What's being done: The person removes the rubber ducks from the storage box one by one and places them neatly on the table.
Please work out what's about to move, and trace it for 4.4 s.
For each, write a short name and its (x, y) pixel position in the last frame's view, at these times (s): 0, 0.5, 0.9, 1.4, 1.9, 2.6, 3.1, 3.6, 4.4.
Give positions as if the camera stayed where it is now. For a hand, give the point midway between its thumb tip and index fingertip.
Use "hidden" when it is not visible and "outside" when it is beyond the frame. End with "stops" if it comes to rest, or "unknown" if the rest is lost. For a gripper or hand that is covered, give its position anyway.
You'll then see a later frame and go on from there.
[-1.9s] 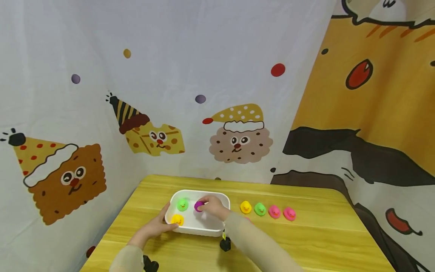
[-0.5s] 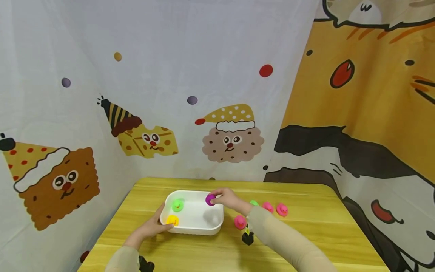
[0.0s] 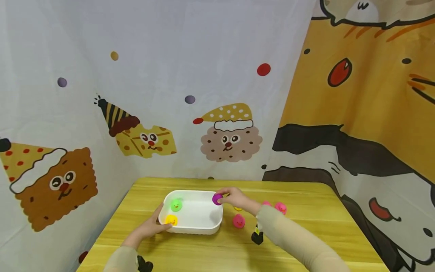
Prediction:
purple rubber duck: (217, 199) (226, 199) (233, 201) (242, 206) (248, 209) (252, 216) (254, 221) stops
right hand: (217, 199) (225, 199) (233, 202) (243, 207) (248, 211) (253, 217) (255, 221) (255, 225) (247, 210)

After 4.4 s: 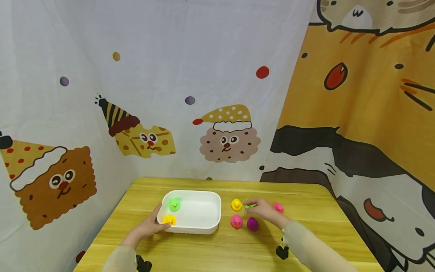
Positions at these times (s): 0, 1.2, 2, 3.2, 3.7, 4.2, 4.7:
right hand: (245, 209) (199, 203) (177, 211) (169, 220) (169, 222) (170, 222) (176, 215)

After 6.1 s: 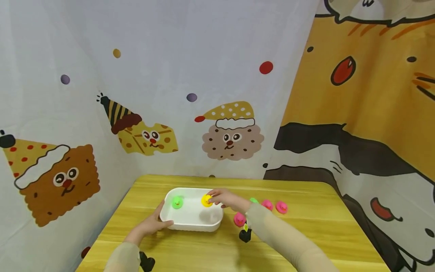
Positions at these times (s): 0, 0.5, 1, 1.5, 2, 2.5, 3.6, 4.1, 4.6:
yellow rubber duck: (207, 200) (219, 198) (232, 198) (244, 199) (254, 203) (264, 211) (271, 222) stops
right hand: (208, 200) (220, 197) (234, 197) (247, 198) (257, 201) (267, 211) (274, 221) stops

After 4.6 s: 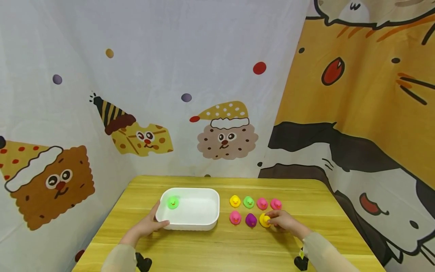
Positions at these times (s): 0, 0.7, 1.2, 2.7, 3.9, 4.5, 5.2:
right hand: (268, 220) (252, 203) (225, 196) (177, 199) (171, 208) (171, 209) (179, 204)

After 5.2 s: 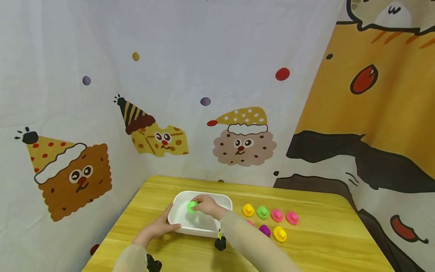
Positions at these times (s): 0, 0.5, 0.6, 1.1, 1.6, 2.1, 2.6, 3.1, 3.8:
green rubber duck: (192, 207) (204, 206) (206, 206) (213, 205) (225, 203) (242, 202) (255, 204) (272, 213) (289, 222)
right hand: (191, 208) (204, 207) (205, 206) (213, 206) (225, 203) (243, 202) (257, 203) (274, 212) (292, 221)

